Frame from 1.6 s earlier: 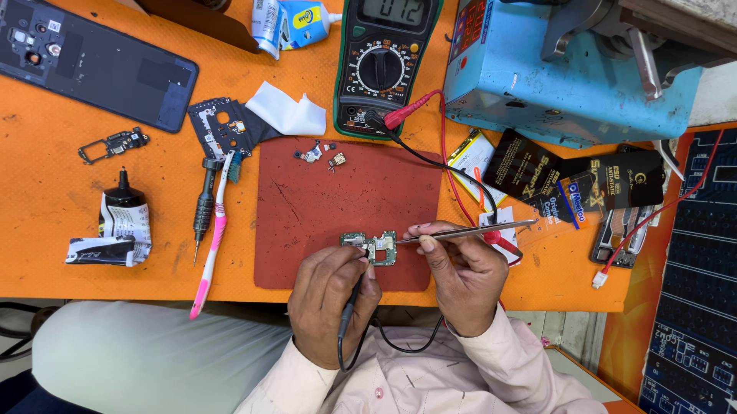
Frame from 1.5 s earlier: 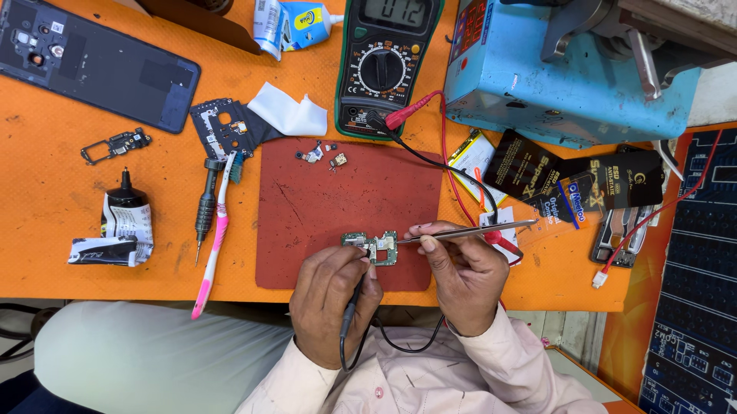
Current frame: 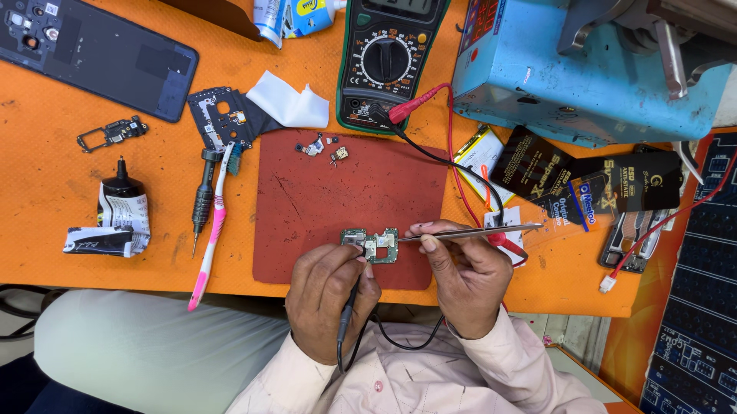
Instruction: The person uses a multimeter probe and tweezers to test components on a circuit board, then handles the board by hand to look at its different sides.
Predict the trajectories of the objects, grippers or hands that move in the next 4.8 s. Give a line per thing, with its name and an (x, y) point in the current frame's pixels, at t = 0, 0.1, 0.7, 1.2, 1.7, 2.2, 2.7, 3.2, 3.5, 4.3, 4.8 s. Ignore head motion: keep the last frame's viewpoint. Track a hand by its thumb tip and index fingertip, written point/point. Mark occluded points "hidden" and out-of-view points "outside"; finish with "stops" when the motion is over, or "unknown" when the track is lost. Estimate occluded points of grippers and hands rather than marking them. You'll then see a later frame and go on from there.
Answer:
black multimeter probe: (348, 310) (348, 311) (344, 305) (333, 305) (337, 306) (338, 309) (339, 309) (336, 316) (337, 307) (338, 308) (343, 311)
left hand: (368, 268)/(360, 261) (368, 268)/(361, 261) (367, 267)/(355, 264) (356, 265)/(343, 264) (356, 264)/(346, 260) (357, 264)/(348, 259) (359, 265)/(350, 260) (356, 268)/(345, 265) (355, 265)/(344, 260) (355, 264)/(345, 257) (360, 265)/(351, 261)

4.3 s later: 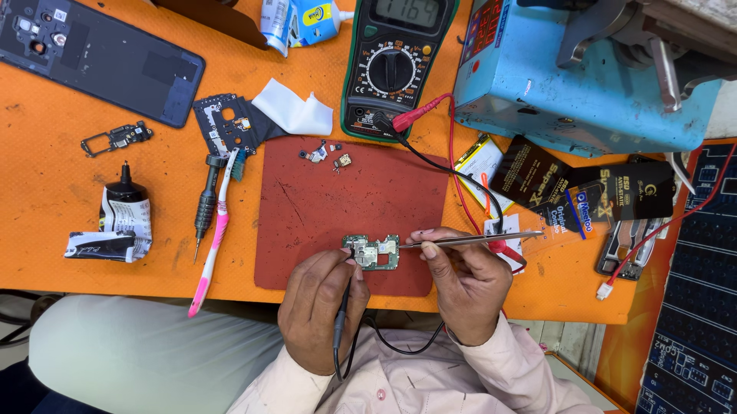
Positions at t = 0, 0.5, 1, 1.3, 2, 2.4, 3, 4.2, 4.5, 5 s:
black multimeter probe: (342, 314) (347, 317) (359, 324) (348, 307) (345, 302) (341, 304) (313, 313) (309, 316) (303, 272) (308, 247)
left hand: (358, 270)/(349, 264) (363, 272)/(355, 267) (371, 272)/(367, 271) (367, 267)/(359, 257) (365, 268)/(356, 256) (362, 267)/(355, 258) (345, 269)/(330, 264) (340, 282)/(322, 280) (333, 270)/(325, 255) (337, 261)/(328, 249)

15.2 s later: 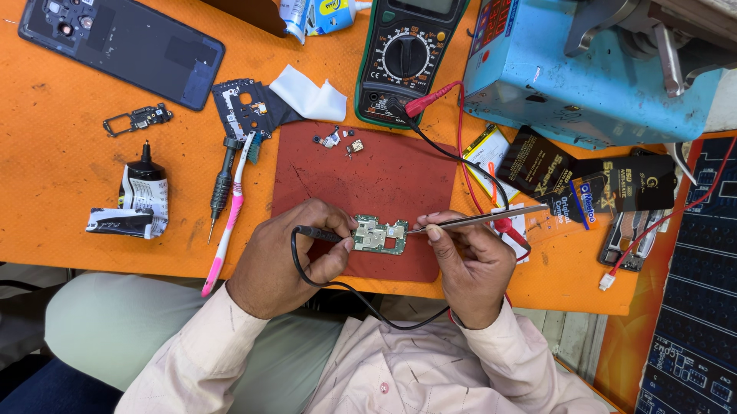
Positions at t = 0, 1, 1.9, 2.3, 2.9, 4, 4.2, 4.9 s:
right hand: (432, 232)/(432, 219) (432, 232)/(432, 219) (433, 232)/(431, 220) (434, 231)/(432, 220) (431, 232)/(431, 219) (424, 232)/(421, 219) (423, 232)/(419, 218) (418, 234)/(416, 226)

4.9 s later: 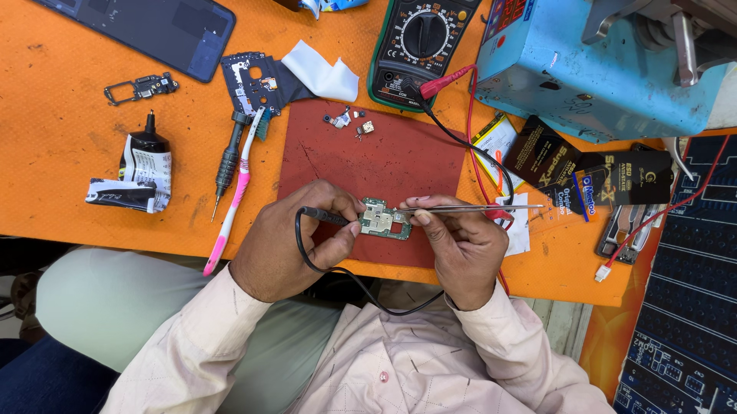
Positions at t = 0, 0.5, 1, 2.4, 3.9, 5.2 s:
black multimeter probe: (327, 216) (327, 217) (307, 226) (368, 297) (354, 297) (356, 299)
left hand: (354, 232)/(348, 219) (354, 231)/(346, 218) (349, 227)/(340, 215) (379, 262)/(369, 266) (371, 265)/(360, 264) (371, 260)/(363, 261)

